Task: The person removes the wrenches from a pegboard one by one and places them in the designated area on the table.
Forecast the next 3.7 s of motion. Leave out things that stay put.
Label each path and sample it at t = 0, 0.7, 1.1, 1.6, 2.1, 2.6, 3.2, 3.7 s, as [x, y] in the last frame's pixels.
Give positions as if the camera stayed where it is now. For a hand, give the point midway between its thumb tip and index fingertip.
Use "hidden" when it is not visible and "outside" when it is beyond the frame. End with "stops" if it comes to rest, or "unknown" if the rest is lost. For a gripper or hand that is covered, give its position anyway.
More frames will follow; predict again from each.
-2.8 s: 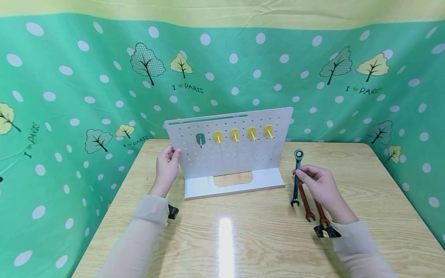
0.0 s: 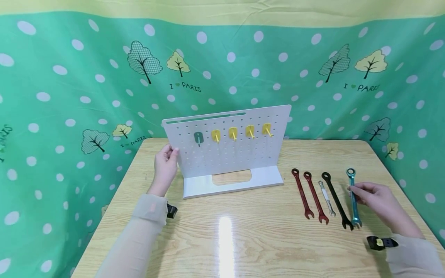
right hand: [351, 188] [349, 192] [348, 192] [346, 194] [347, 195] [349, 196] [350, 195] [338, 182]

